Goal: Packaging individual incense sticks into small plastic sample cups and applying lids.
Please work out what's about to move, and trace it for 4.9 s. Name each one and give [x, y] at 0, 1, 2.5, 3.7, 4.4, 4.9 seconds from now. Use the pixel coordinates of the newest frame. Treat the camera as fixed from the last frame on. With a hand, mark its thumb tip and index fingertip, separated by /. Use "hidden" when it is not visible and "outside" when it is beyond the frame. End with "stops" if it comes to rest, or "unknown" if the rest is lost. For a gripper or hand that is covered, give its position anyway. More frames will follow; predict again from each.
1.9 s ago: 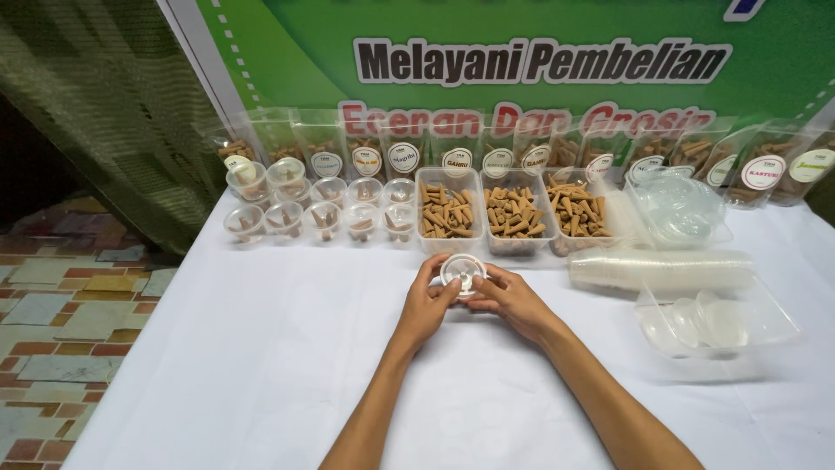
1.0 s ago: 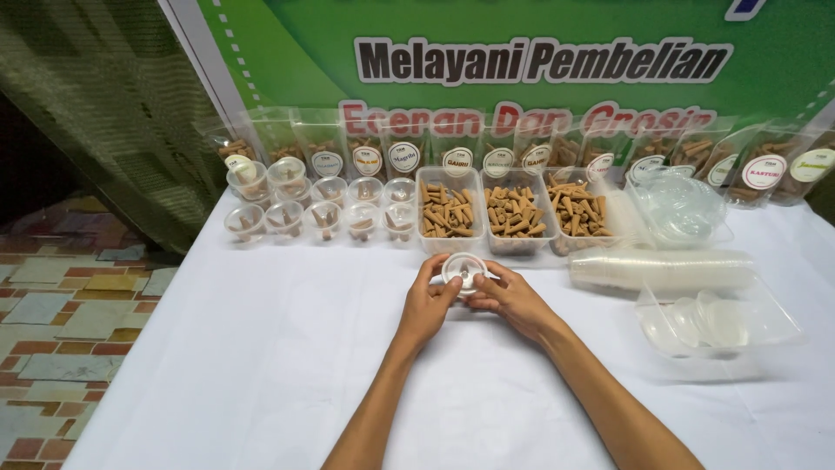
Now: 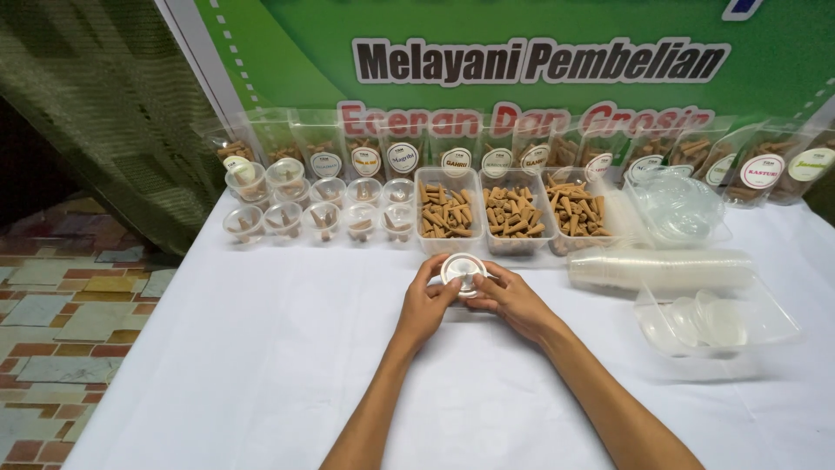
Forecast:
lidded clear sample cup with incense cones: [463, 275] [380, 253] [323, 181] stops
small clear plastic sample cup: hidden hidden hidden [587, 269] [581, 271] [519, 283]
left hand: [461, 279]/[449, 255] [380, 263]/[364, 234] [348, 217]/[349, 217] [588, 278]/[583, 250] [580, 285]/[577, 253] [517, 289]/[509, 258]
right hand: [468, 271]/[462, 260] [393, 269]/[397, 240] [362, 223]/[358, 209] [589, 297]/[598, 260] [592, 293]/[603, 260] [567, 290]/[575, 259]

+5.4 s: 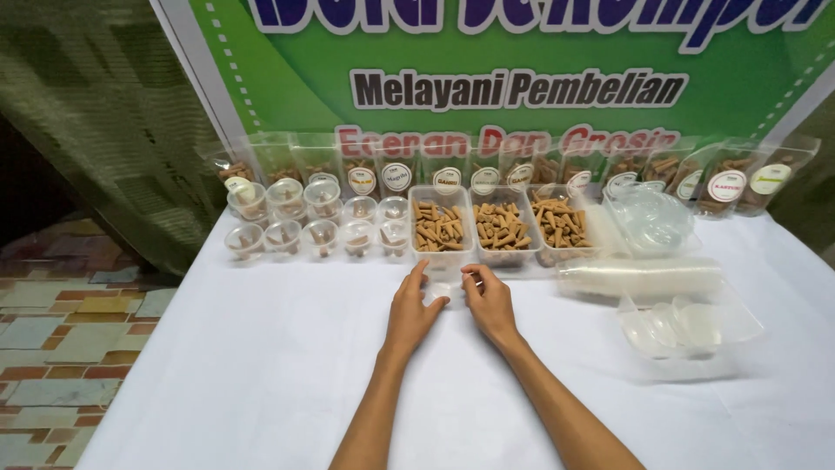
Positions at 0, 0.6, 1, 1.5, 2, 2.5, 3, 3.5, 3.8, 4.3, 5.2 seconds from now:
right hand: [467, 278]/[462, 273] [464, 278]/[460, 274] [447, 228]/[445, 225] [447, 222]/[449, 226] [440, 213]/[442, 209] [437, 281]/[433, 277] [442, 284]/[438, 283] [441, 283]/[437, 282] [438, 273]/[434, 270] [449, 225]/[453, 223] [448, 220]/[451, 223]

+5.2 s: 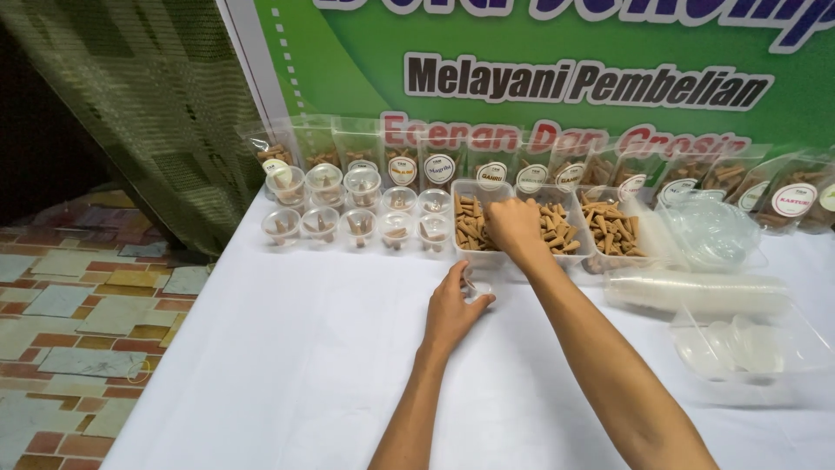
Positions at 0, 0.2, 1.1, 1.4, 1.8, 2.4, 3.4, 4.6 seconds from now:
right hand: [491, 218]/[493, 221] [494, 234]/[491, 230] [488, 291]/[480, 287] [486, 290]/[481, 289] [493, 265]/[484, 262] [495, 211]/[496, 212] [509, 224]/[502, 221] [502, 284]/[496, 288]

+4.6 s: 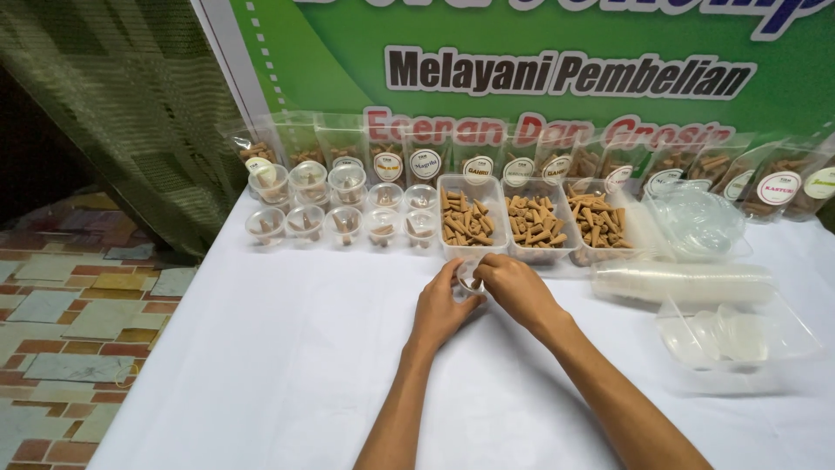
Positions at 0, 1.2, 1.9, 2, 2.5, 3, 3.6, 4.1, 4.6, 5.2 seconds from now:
small clear plastic sample cup: [470, 278] [466, 277] [468, 279] [469, 278] [471, 278] [470, 277] [531, 294] [635, 320] stops
left hand: [484, 300]/[461, 261] [480, 298]/[457, 260] [481, 300]/[457, 261] [482, 300]/[458, 261] [482, 300]/[458, 262] [482, 302]/[459, 262] [549, 314]/[527, 272] [636, 347]/[621, 298] stops
right hand: [488, 279]/[483, 283] [465, 226]/[465, 220] [485, 254]/[478, 241] [488, 277]/[488, 269] [488, 281]/[490, 282] [485, 284]/[488, 286] [549, 297]/[548, 298] [700, 308]/[689, 304] [729, 336]/[703, 317] [726, 317]/[710, 313]

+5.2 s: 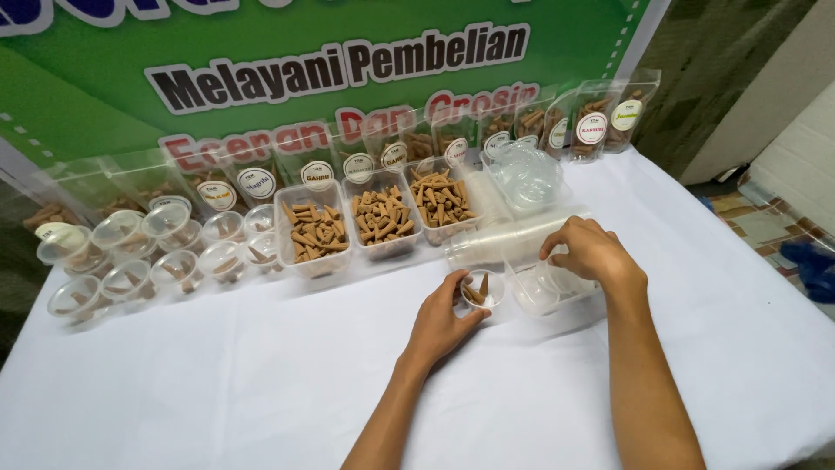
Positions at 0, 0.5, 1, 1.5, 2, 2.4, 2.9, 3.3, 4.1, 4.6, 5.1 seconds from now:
small clear plastic sample cup: [480, 290] [400, 292] [315, 293] stops
round clear plastic lid: [561, 277] [494, 256] [351, 312] [348, 311] [343, 310] [346, 310] [352, 319] [349, 308] [353, 322] [348, 310] [348, 312]
left hand: [486, 317]/[466, 275] [412, 313]/[387, 274] [332, 309]/[298, 278] [331, 305]/[324, 292] [327, 305]/[340, 306] [330, 308]/[342, 316] [342, 314]/[349, 329] [337, 306]/[347, 309] [336, 312]/[348, 320] [334, 307]/[347, 310] [328, 306]/[342, 318]
right hand: [555, 260]/[543, 260] [483, 253]/[477, 247] [359, 292]/[354, 285] [362, 292]/[356, 283] [354, 301]/[348, 290] [358, 297]/[348, 295] [359, 297]/[347, 299] [363, 287]/[352, 291] [356, 298]/[346, 303] [362, 287]/[352, 296] [359, 293]/[346, 300]

